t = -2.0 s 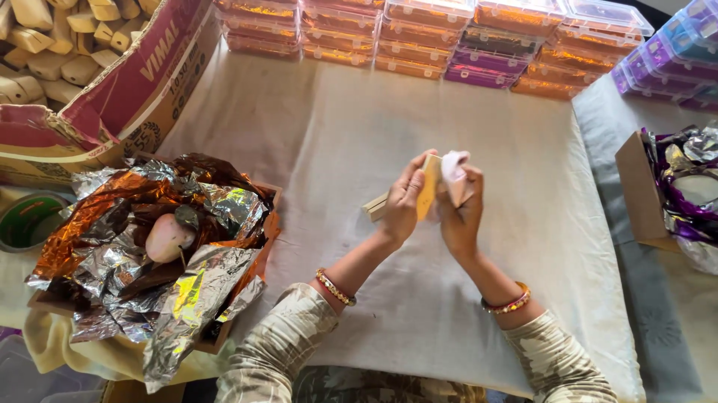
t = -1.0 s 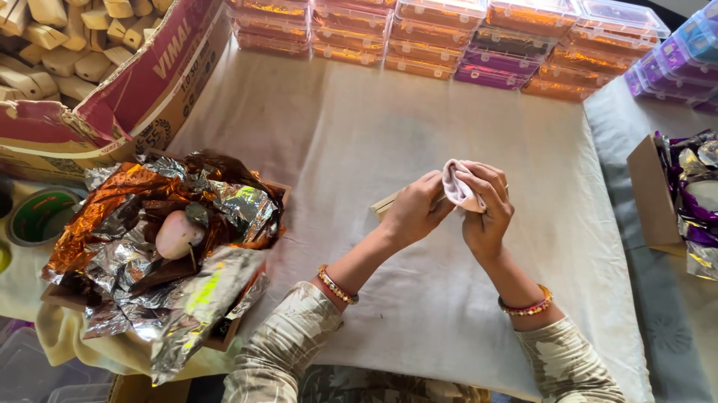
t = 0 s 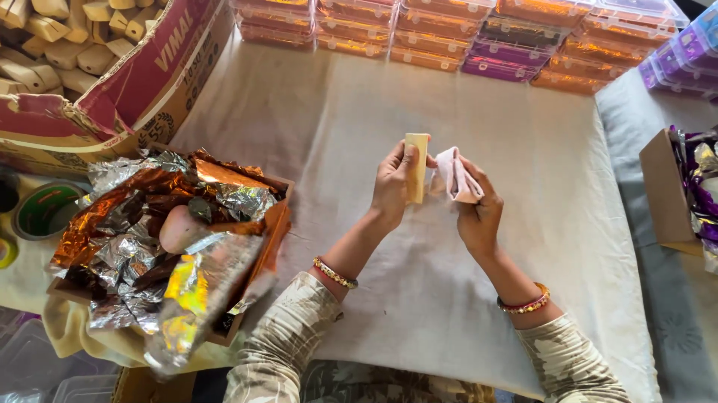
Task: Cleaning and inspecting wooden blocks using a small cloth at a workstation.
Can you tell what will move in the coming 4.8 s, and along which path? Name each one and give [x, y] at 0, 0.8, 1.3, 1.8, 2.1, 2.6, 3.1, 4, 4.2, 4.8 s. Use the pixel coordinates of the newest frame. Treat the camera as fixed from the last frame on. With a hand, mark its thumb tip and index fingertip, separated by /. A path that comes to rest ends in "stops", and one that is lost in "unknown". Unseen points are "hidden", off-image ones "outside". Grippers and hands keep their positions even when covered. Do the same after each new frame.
small pink cloth: [457, 176] [452, 187] [454, 183] [427, 210] [466, 188] [469, 178] [461, 178] [416, 184] [451, 169] [457, 163]
light wooden block: [416, 168] [414, 161] [435, 209] [415, 164] [411, 142] [407, 169] [403, 151] [406, 144] [428, 159] [413, 162]
left hand: [412, 145]/[429, 140] [415, 153]/[408, 141] [450, 180]/[448, 144] [403, 157]/[414, 140] [414, 144]/[413, 119] [396, 176]/[415, 153] [405, 168]/[400, 136] [398, 144]/[400, 124] [428, 162]/[431, 140] [409, 169]/[392, 120]
right hand: [463, 185]/[462, 159] [433, 193]/[449, 167] [457, 189]/[459, 166] [424, 214]/[427, 194] [467, 188]/[469, 170] [461, 182]/[465, 163] [462, 182]/[460, 160] [405, 189]/[410, 174] [437, 171]/[450, 159] [443, 166]/[445, 155]

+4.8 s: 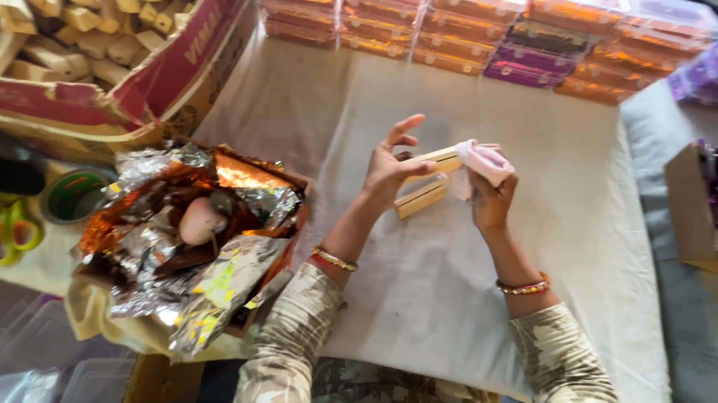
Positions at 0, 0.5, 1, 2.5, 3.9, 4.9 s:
small pink cloth: [484, 163] [471, 179] [508, 160] [455, 176] [481, 168] [431, 194]
light wooden block: [438, 161] [427, 149] [471, 185] [447, 158] [458, 198] [435, 150]
left hand: [434, 168]/[418, 118] [422, 153]/[395, 106] [468, 175]/[478, 158] [434, 154]/[447, 140] [457, 172]/[473, 172] [420, 141]/[434, 124]
right hand: [469, 166]/[471, 156] [447, 179]/[460, 162] [498, 161]/[504, 142] [450, 177]/[455, 164] [479, 171]/[492, 157] [437, 201]/[435, 185]

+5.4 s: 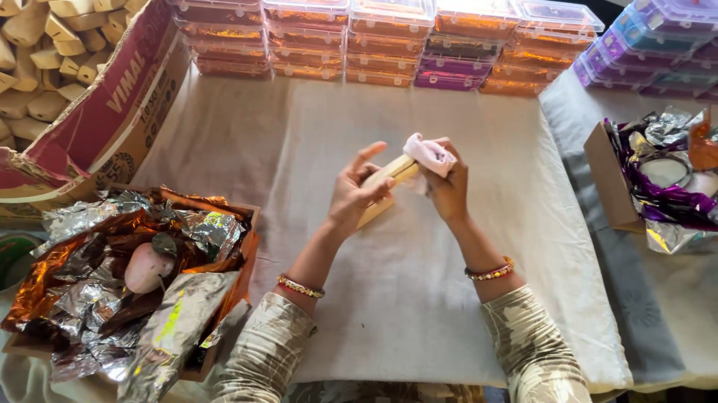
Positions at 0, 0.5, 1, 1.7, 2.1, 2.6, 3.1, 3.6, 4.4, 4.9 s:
small pink cloth: [429, 156] [390, 186] [379, 192] [421, 160] [430, 158] [414, 168] [369, 202] [405, 169] [379, 186] [420, 163]
light wooden block: [393, 172] [380, 166] [363, 158] [369, 179] [342, 197] stops
light wooden block: [376, 209] [376, 209] [376, 209] [376, 209] [394, 205] [385, 173] [368, 160] [376, 185] [347, 163] [395, 179]
left hand: [393, 181]/[383, 145] [375, 163]/[383, 148] [348, 156]/[362, 136] [365, 188]/[360, 162] [381, 215]/[382, 195] [392, 177]/[382, 162] [358, 158]/[363, 142] [373, 163]/[385, 156] [337, 155]/[329, 142] [392, 187]/[396, 167]
right hand: [418, 160]/[423, 148] [396, 191]/[392, 175] [367, 202]/[376, 182] [410, 163]/[417, 155] [418, 160]/[428, 153] [404, 172]/[409, 160] [370, 210]/[369, 195] [413, 178]/[408, 157] [378, 191]/[380, 171] [417, 167]/[414, 151]

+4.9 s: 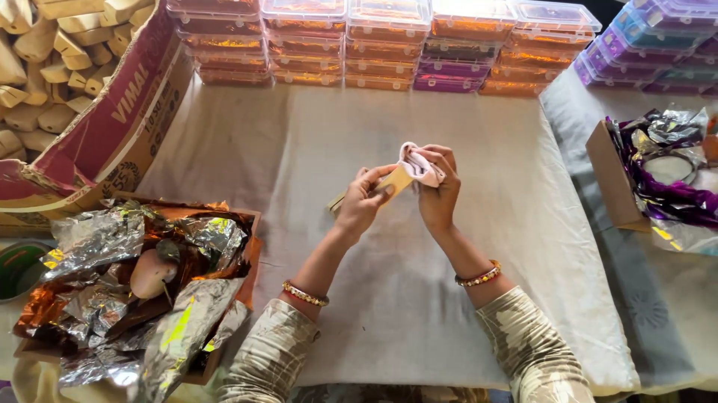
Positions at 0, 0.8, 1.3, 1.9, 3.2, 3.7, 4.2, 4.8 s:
small pink cloth: [421, 165] [407, 172] [416, 166] [399, 172] stops
light wooden block: [338, 203] [338, 203] [338, 203] [338, 203] [346, 198] [354, 194] [358, 191] [361, 184]
light wooden block: [393, 182] [385, 176] [394, 186] [346, 156] [363, 187] [362, 183] [363, 181] [362, 174]
left hand: [394, 189]/[398, 169] [385, 174]/[390, 153] [390, 178]/[406, 173] [345, 155]/[327, 132] [362, 188]/[341, 168] [348, 197]/[353, 170] [350, 182]/[347, 173] [354, 180]/[351, 162]
right hand: [418, 168]/[415, 153] [402, 179]/[410, 166] [413, 167]/[423, 158] [401, 192]/[402, 163] [363, 202]/[370, 174] [377, 203]/[372, 171] [380, 185]/[384, 172] [382, 190]/[382, 167]

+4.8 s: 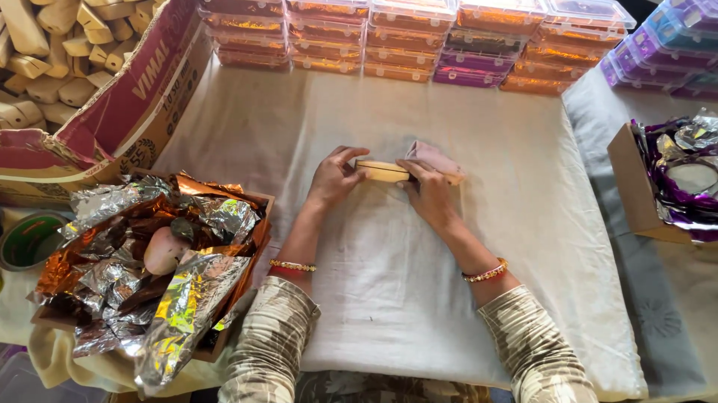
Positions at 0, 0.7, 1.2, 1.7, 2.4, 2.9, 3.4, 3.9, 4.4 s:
light wooden block: [383, 175] [379, 173] [364, 165] [363, 171] stops
light wooden block: [383, 166] [379, 164] [364, 156] stops
left hand: [370, 173]/[367, 155] [360, 176]/[360, 156] [349, 169]/[347, 150] [355, 163]/[344, 135] [344, 176]/[253, 112] [77, 137]/[30, 116] [156, 138]/[145, 97] [149, 124]/[137, 79] [108, 85]/[115, 70]
right hand: [397, 184]/[399, 161] [400, 179]/[402, 157] [390, 172]/[389, 151] [406, 167]/[397, 143] [402, 178]/[407, 149] [427, 195]/[428, 167] [455, 251]/[455, 222] [465, 272]/[460, 240] [462, 263]/[459, 231]

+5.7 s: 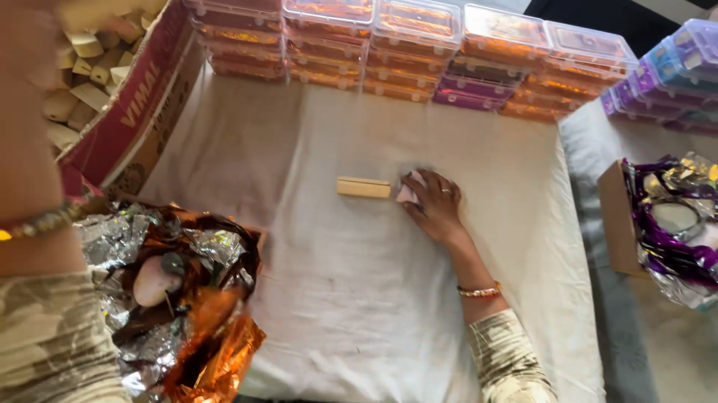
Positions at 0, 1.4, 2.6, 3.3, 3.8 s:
small pink cloth: [408, 189] [408, 189] [408, 189] [433, 174] [401, 189]
light wooden block: [363, 189] [376, 198] [322, 176] stops
light wooden block: [365, 180] [379, 190] [323, 167] stops
flat rectangular wooden block: hidden [367, 245] [367, 245] [389, 202] [384, 196]
left hand: [172, 33]/[176, 7] [357, 202]/[363, 190] [370, 203]/[364, 178] [392, 193]/[383, 171] [392, 194]/[391, 171]
right hand: [406, 209]/[407, 181] [414, 209]/[415, 182] [410, 210]/[414, 183] [423, 188]/[426, 168] [392, 201]/[403, 176]

